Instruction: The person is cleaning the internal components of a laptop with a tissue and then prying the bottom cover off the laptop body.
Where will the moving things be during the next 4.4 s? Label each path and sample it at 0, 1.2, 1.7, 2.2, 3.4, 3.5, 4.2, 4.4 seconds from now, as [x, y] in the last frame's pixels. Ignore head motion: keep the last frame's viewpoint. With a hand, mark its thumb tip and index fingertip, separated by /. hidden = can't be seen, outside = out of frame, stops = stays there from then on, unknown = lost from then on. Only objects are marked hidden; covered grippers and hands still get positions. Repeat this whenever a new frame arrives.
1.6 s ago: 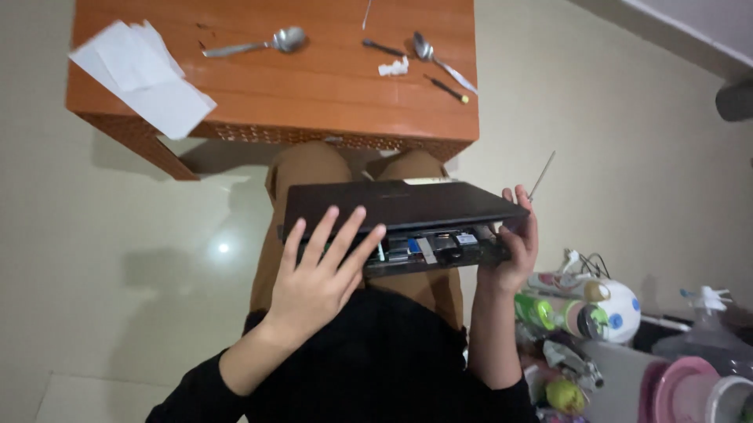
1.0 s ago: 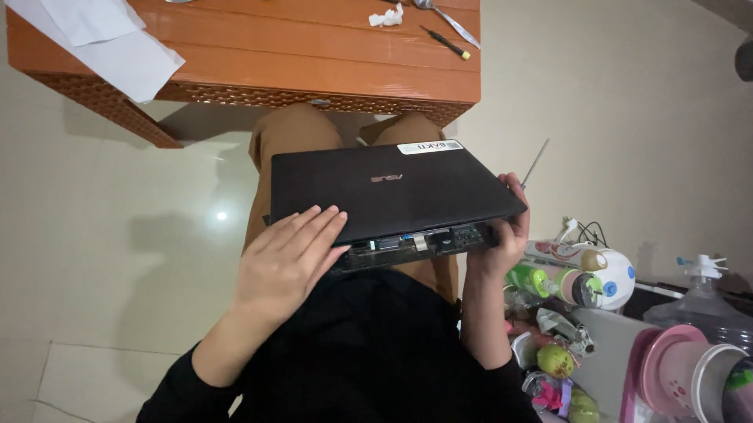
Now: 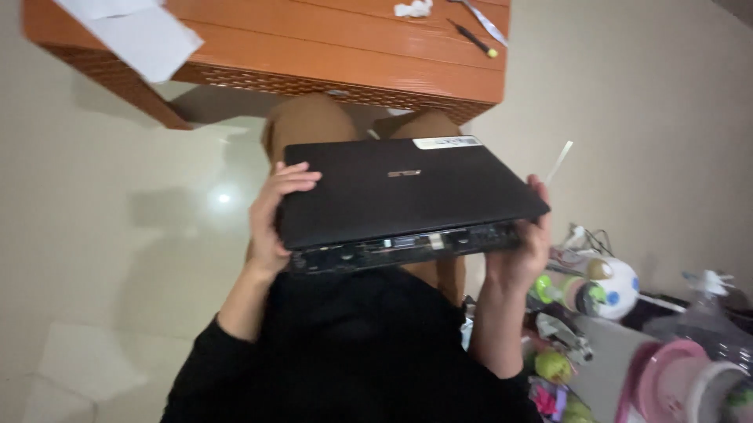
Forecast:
black ASUS laptop: [407, 197] [385, 202] stops
screwdriver with clear purple handle: [551, 176] [620, 237] [561, 293] [523, 256] [555, 215] [553, 209] [542, 210] [543, 212]
left hand: [280, 269]/[314, 186] [213, 242]/[278, 181] [223, 251]/[277, 186] [226, 255]/[279, 186] [220, 248]/[278, 181] [218, 246]/[277, 180] [216, 237]/[275, 180] [211, 238]/[273, 180]
right hand: [511, 222]/[539, 180] [666, 280]/[649, 250] [605, 314]/[581, 305] [571, 276]/[534, 262] [597, 214]/[557, 216] [593, 211]/[557, 214] [576, 205]/[548, 209] [576, 208]/[549, 211]

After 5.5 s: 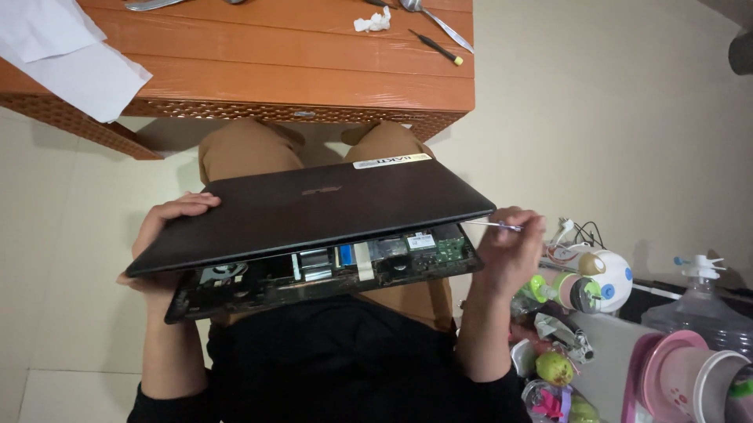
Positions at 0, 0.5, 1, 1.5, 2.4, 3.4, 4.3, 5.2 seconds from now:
screwdriver with clear purple handle: [493, 224] [486, 218] [482, 217] [503, 214] [528, 203] [530, 208] [508, 239] [541, 247]
left hand: [113, 285]/[203, 213] [112, 277]/[203, 212] [110, 279]/[199, 211] [119, 271]/[203, 210] [124, 248]/[190, 213] [138, 235]/[185, 214] [155, 228]/[185, 218] [161, 229]/[183, 217]
right hand: [543, 219]/[514, 223] [532, 212]/[503, 218] [526, 210]/[500, 217] [563, 199]/[531, 209] [518, 209]/[492, 228] [533, 203]/[510, 229] [518, 230]/[502, 248] [527, 205]/[532, 208]

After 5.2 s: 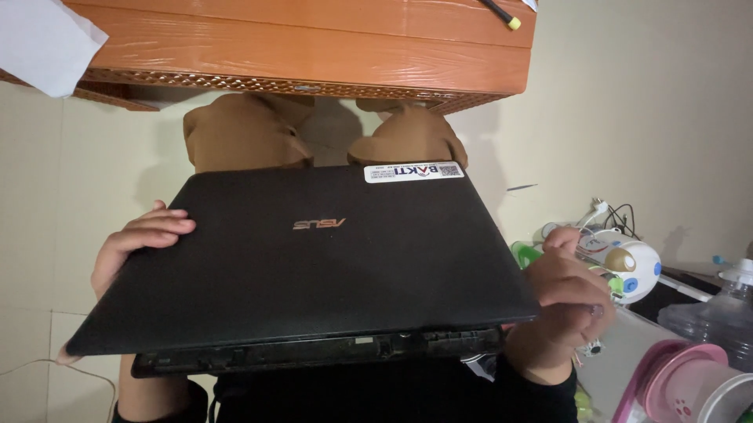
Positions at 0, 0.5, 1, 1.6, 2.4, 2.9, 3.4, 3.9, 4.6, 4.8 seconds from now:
black ASUS laptop: [318, 261] [316, 260] [313, 262] [304, 263] [296, 264] [296, 264] [299, 260] [298, 262] [294, 260] [291, 256]
screwdriver with clear purple handle: [588, 310] [584, 311] [557, 319] [517, 289] [541, 285] [557, 282] [544, 262] [529, 271] [535, 260] [543, 270]
steel ruler: hidden hidden hidden [351, 252] [345, 246] [345, 256] [335, 249] [337, 240] stops
left hand: [138, 271]/[168, 243] [129, 259]/[163, 239] [29, 337]/[164, 239] outside/[160, 229] outside/[160, 228] outside/[162, 230] outside/[165, 223] outside/[164, 219] outside/[163, 226] outside/[163, 222]
right hand: [580, 257]/[584, 257] [588, 258]/[586, 246] [528, 314]/[505, 293] [505, 292]/[514, 281] [574, 335]/[556, 298] [502, 259]/[492, 244] [487, 248]/[486, 240] [496, 241]/[492, 239] [497, 228]/[496, 215] [500, 232]/[498, 226]

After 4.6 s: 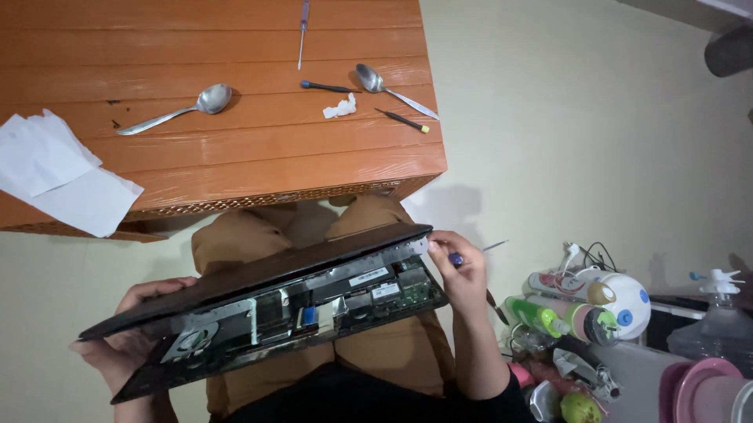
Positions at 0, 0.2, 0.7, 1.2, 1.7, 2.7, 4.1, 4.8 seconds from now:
black ASUS laptop: [277, 302] [275, 301] [277, 296] [276, 294] [272, 291] [269, 287] [270, 294] [270, 296]
screwdriver with clear purple handle: [455, 260] [460, 265] [469, 270] [461, 262] [451, 256] hidden [379, 120] [379, 120]
crumpled white tissue: [340, 108] [340, 108] [340, 108] [340, 108] [340, 108] [340, 108] [450, 242] [435, 246]
steel ruler: [306, 283] [308, 284] [343, 275] [349, 270] [336, 271] [329, 268] hidden [336, 274]
left hand: [68, 345]/[178, 291] [70, 334]/[178, 288] [77, 329]/[184, 281] [78, 323]/[184, 278] [74, 308]/[183, 274] [68, 309]/[180, 275] [64, 324]/[173, 281] [64, 327]/[172, 282]
right hand: [431, 248]/[428, 240] [433, 251]/[430, 247] [441, 263]/[441, 251] [418, 255]/[427, 239] [429, 251]/[431, 249] [393, 135]/[386, 127] [444, 230]/[441, 226] [428, 252]/[411, 231]

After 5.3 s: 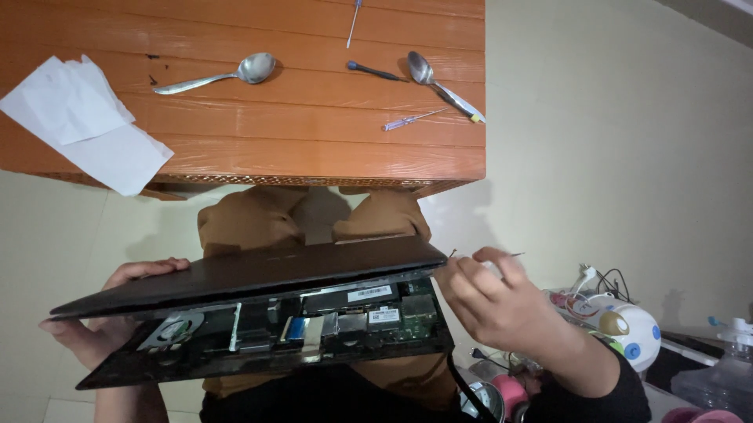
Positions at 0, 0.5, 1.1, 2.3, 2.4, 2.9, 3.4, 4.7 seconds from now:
black ASUS laptop: [271, 303] [271, 302] [268, 305] [263, 302] [262, 301] [264, 302] [265, 306] [253, 306]
crumpled white tissue: [488, 269] [469, 267] [493, 268] [449, 282] [443, 285] [445, 290] [429, 154] [310, 106]
steel ruler: [341, 288] [344, 288] [342, 289] [340, 287] [340, 286] [342, 288] [341, 288] [283, 306]
left hand: [44, 329]/[169, 274] [45, 325]/[170, 274] [42, 328]/[169, 275] [46, 322]/[170, 272] [46, 323]/[169, 271] [47, 322]/[171, 273] [52, 323]/[178, 274] [26, 347]/[40, 294]
right hand: [452, 284]/[442, 264] [461, 288]/[447, 269] [475, 278]/[453, 257] [449, 271]/[449, 250] [442, 273]/[442, 257] [444, 276]/[447, 273] [441, 143]/[445, 136] [420, 277]/[426, 275]

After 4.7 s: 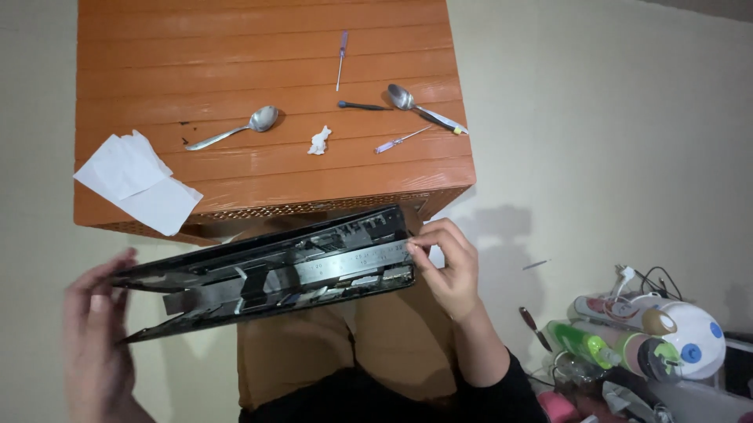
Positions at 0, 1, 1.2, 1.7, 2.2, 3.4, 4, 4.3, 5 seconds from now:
black ASUS laptop: [268, 273] [279, 251] [282, 250] [276, 249] [273, 247] [277, 257] stops
steel ruler: [294, 276] [417, 241] [421, 248] hidden hidden hidden hidden hidden hidden
left hand: [104, 300]/[113, 267] [379, 276]/[382, 265] [389, 286]/[388, 283] [369, 292]/[379, 271] [342, 286]/[350, 274] [341, 292]/[340, 269] [334, 295]/[339, 269] stops
right hand: [409, 248]/[413, 245] [430, 251]/[430, 242] [433, 250]/[445, 233] [422, 261]/[422, 253] [412, 262]/[412, 254] [414, 279]/[409, 275] [410, 282]/[406, 278] [411, 283]/[404, 278] [409, 286]/[398, 282]

